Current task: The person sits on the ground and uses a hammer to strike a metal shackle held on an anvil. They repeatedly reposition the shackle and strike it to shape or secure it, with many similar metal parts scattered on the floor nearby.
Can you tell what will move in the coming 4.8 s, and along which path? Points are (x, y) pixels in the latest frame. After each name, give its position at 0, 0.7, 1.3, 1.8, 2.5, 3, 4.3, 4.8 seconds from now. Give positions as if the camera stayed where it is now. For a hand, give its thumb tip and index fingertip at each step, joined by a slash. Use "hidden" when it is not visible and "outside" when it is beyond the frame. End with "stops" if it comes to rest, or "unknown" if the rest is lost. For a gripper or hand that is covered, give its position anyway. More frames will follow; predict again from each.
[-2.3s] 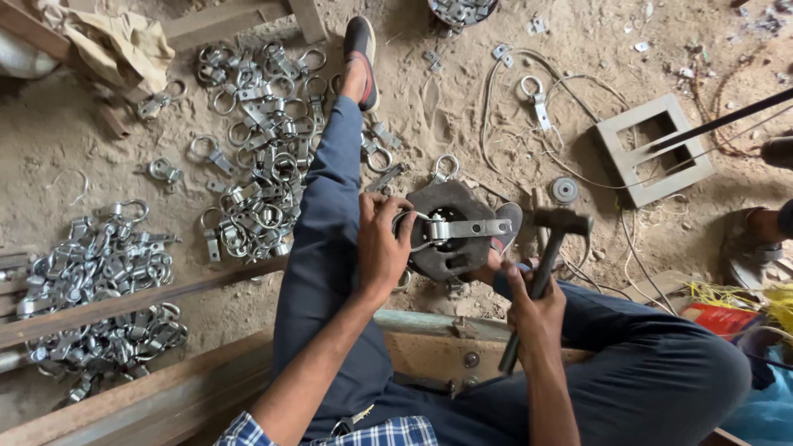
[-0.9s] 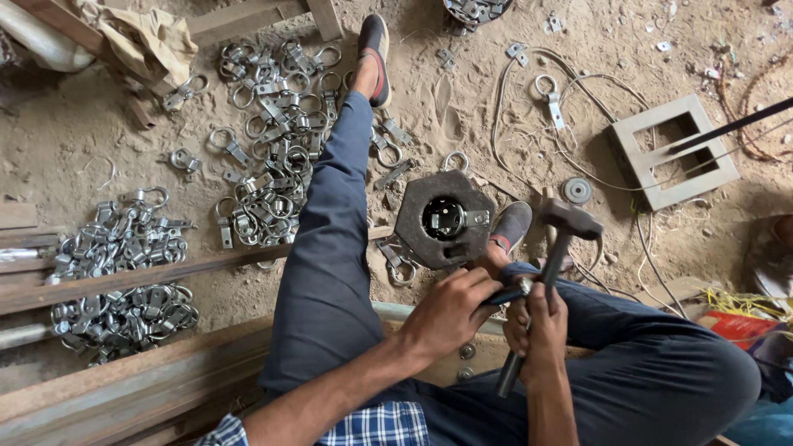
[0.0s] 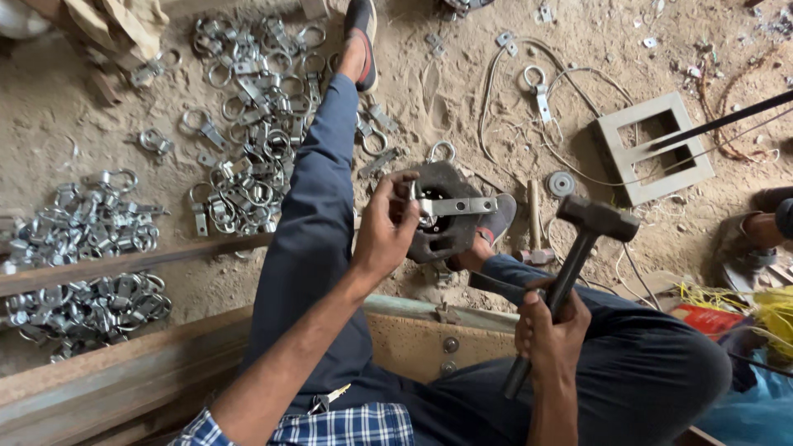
dark metal hammer: (567, 275) (548, 189) (533, 184) (558, 206) (549, 271) (574, 338) (646, 297) (555, 339)
silver ring shackle with flat strap: (440, 207) (428, 210) (425, 213) (431, 202) stops
dark steel punch: (498, 287) (493, 223) (487, 216) (496, 226) (502, 221) (453, 197) (498, 213) (459, 192)
left hand: (414, 207)/(414, 184) (390, 217)/(387, 203) (445, 226)/(444, 196) (489, 229)/(497, 208) (493, 230)/(503, 208) (478, 203)/(480, 194) (490, 215)/(496, 191) (478, 201)/(483, 189)
right hand: (528, 288)/(530, 288) (512, 218)/(522, 221) (503, 212)/(518, 216) (554, 220)/(539, 241) (563, 301)/(564, 308) (591, 350)/(546, 358) (569, 304)/(559, 313) (574, 348)/(532, 355)

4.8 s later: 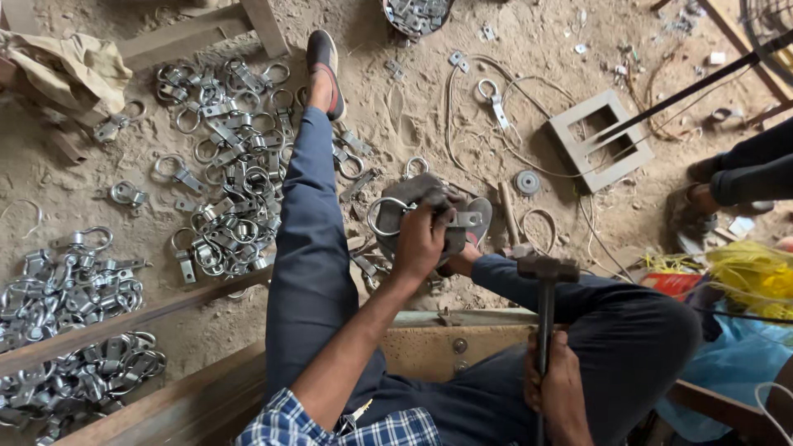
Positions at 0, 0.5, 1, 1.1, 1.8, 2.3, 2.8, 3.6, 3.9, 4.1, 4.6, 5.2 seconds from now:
dark metal hammer: (545, 325) (546, 314) (560, 261) (787, 279) (558, 314) (558, 313) (731, 274) (534, 319) (525, 314) (521, 308) (523, 305) (528, 307)
silver ring shackle with flat strap: (419, 216) (419, 216) (419, 216) (419, 216) (419, 216) (419, 216) (419, 216) (419, 216) (419, 216) (419, 216) (419, 208) (424, 231)
dark steel punch: (435, 206) (436, 210) (466, 212) (463, 210) (435, 215) (450, 222) (459, 227) (404, 195) (327, 176) (331, 177) (347, 162) (370, 246)
left hand: (454, 211)/(455, 200) (456, 215)/(458, 205) (464, 220)/(468, 192) (461, 222)/(463, 196) (454, 221)/(455, 210) (459, 231)/(460, 212) (458, 236)/(460, 211) (421, 204)/(423, 199) (352, 200)/(344, 179) (350, 201)/(343, 180) (381, 189)/(364, 181) (372, 244)/(366, 251)
right hand: (564, 328)/(528, 344) (566, 314)/(529, 333) (563, 291)/(559, 297) (633, 308)/(603, 296) (576, 326)/(533, 324) (573, 322)/(535, 328) (620, 314)/(607, 319) (552, 315)/(517, 331) (537, 306)/(511, 323) (524, 306)/(506, 322) (527, 303)/(510, 319) (539, 301)/(515, 321)

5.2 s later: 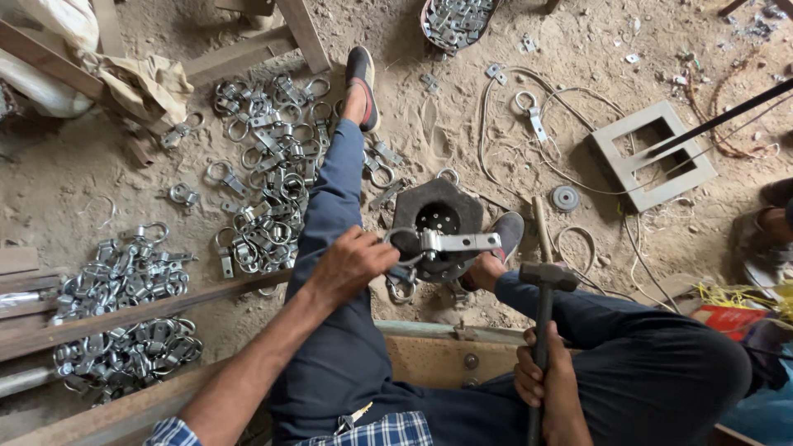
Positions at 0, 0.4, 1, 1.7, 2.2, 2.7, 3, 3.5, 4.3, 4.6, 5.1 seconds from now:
dark metal hammer: (541, 328) (543, 330) (543, 331) (546, 332) (542, 324) (526, 256) (551, 323) (559, 330) (550, 325) (545, 328) (728, 262)
silver ring shackle with flat strap: (439, 243) (433, 220) stops
dark steel punch: (387, 254) (388, 244) (414, 218) (456, 213) (478, 217) (475, 221) (481, 205) (454, 205) (478, 220) (477, 222) (470, 220)
left hand: (388, 252)/(382, 259) (377, 230)/(378, 231) (431, 226)/(435, 222) (477, 220)/(476, 209) (477, 228)/(481, 204) (478, 229)/(484, 207) (477, 220)/(482, 197) (473, 210)/(473, 202) (485, 227)/(484, 212) (479, 230)/(479, 210) (472, 229)/(473, 213)
right hand: (554, 324)/(527, 341) (557, 322)/(528, 339) (561, 321)/(527, 340) (565, 321)/(529, 342) (549, 322)/(530, 344) (524, 280)/(529, 279) (571, 337)/(533, 351) (582, 332)/(540, 343) (580, 330)/(530, 342) (569, 330)/(525, 343) (653, 309)/(632, 305)

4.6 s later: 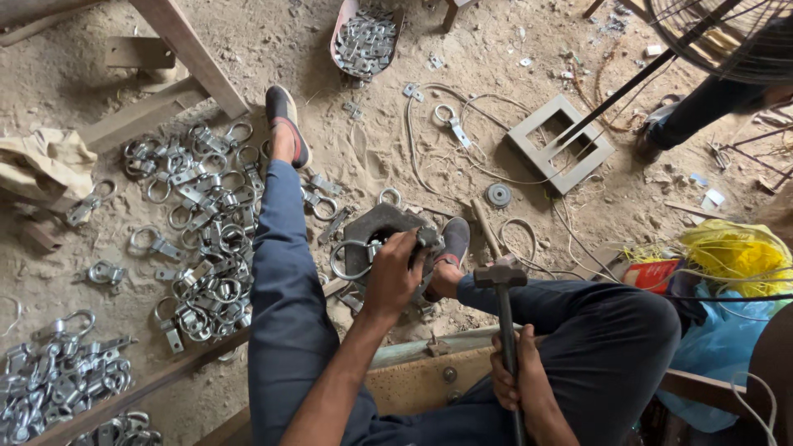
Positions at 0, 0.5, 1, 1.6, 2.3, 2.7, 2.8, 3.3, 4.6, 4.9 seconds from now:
dark metal hammer: (507, 328) (641, 241) (481, 310) (516, 322) (500, 303) (659, 280) (474, 277) (509, 310) (515, 310) (517, 309)
silver ring shackle with flat strap: (375, 254) (375, 254) (375, 254) (375, 254) (375, 254) (375, 254) (375, 254) (375, 254) (398, 244) (396, 248)
dark steel punch: (423, 243) (414, 242) (405, 244) (392, 236) (425, 246) (425, 239) (416, 243) (407, 278) (415, 409) (415, 409)
left hand: (426, 250)/(422, 231) (419, 250)/(417, 234) (419, 246)/(414, 226) (419, 240)/(419, 229) (433, 257)/(428, 240) (426, 247)/(424, 234) (417, 247)/(418, 233) (415, 290)/(416, 271) (374, 287)/(384, 241) (348, 264)/(362, 253)
right hand: (528, 325)/(493, 348) (592, 295)/(575, 295) (493, 323)/(468, 336) (529, 330)/(504, 349) (503, 319)/(497, 337) (494, 275)/(497, 282) (479, 297)/(485, 299) (523, 319)/(506, 341) (521, 307)/(507, 334) (522, 306)/(509, 333)

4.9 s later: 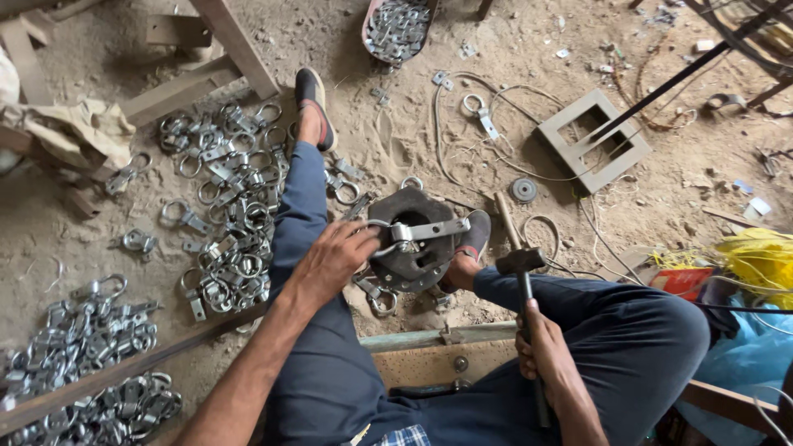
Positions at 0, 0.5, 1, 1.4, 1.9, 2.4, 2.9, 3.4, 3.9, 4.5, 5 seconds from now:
dark metal hammer: (527, 304) (506, 294) (473, 264) (614, 216) (474, 261) (654, 194) (492, 235) (441, 261) (501, 271) (444, 273) (477, 300)
silver ring shackle with flat strap: (409, 233) (398, 248) (396, 261) (392, 259) (386, 257) (397, 261) (399, 254) (395, 263) (398, 266) (379, 280) (390, 281)
left hand: (359, 247)/(375, 237) (358, 262)/(360, 266) (361, 270)/(361, 276) (358, 266)/(360, 269) (357, 264)/(359, 266) (391, 307)/(397, 302) (388, 310)/(395, 303) (387, 308)/(394, 301) (367, 293)/(374, 296) (361, 297)/(370, 308) (371, 292)/(374, 296)
right hand: (532, 301)/(516, 327) (511, 307)/(504, 331) (478, 287)/(476, 292) (563, 270)/(546, 286) (487, 280)/(477, 307) (618, 261)/(585, 265) (495, 263)/(492, 277) (463, 281)/(452, 286) (509, 294)/(500, 312) (462, 298)/(463, 303) (495, 318)/(479, 338)

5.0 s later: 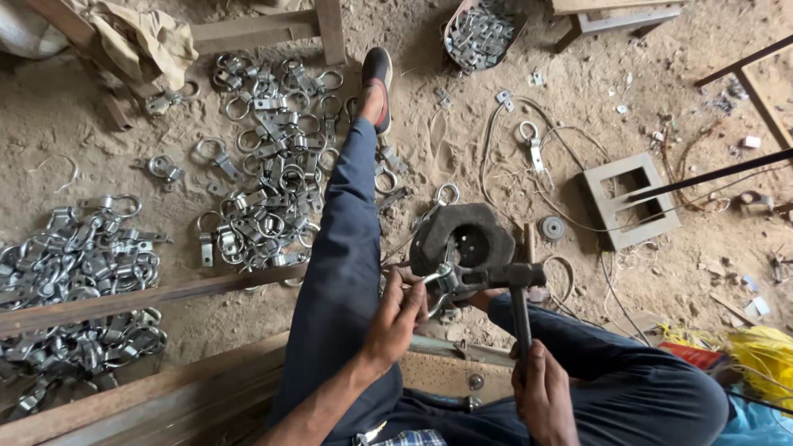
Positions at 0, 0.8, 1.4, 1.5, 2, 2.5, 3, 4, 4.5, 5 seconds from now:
dark metal hammer: (520, 320) (563, 295) (528, 281) (531, 292) (500, 302) (499, 301) (500, 298) (502, 293) (506, 291) (513, 292)
silver ring shackle with flat strap: (446, 279) (451, 264) (450, 256) (457, 263) (453, 249) (459, 246) (459, 244) (464, 245) (459, 249) (471, 247)
left hand: (423, 285)/(423, 289) (445, 307)/(452, 306) (442, 297)/(445, 290) (437, 280)/(439, 273) (401, 261)/(422, 245) (418, 300)/(430, 241) (418, 299)/(426, 237) (418, 293)/(428, 239) (416, 288)/(421, 244) (384, 249)/(400, 221)
right hand: (539, 342)/(512, 357) (563, 328)/(555, 331) (529, 307)/(519, 312) (534, 314)/(513, 322) (523, 315)/(490, 325) (521, 313)/(487, 326) (519, 309)/(488, 324) (518, 310)/(493, 328) (508, 313)/(515, 297) (520, 319)/(539, 292)

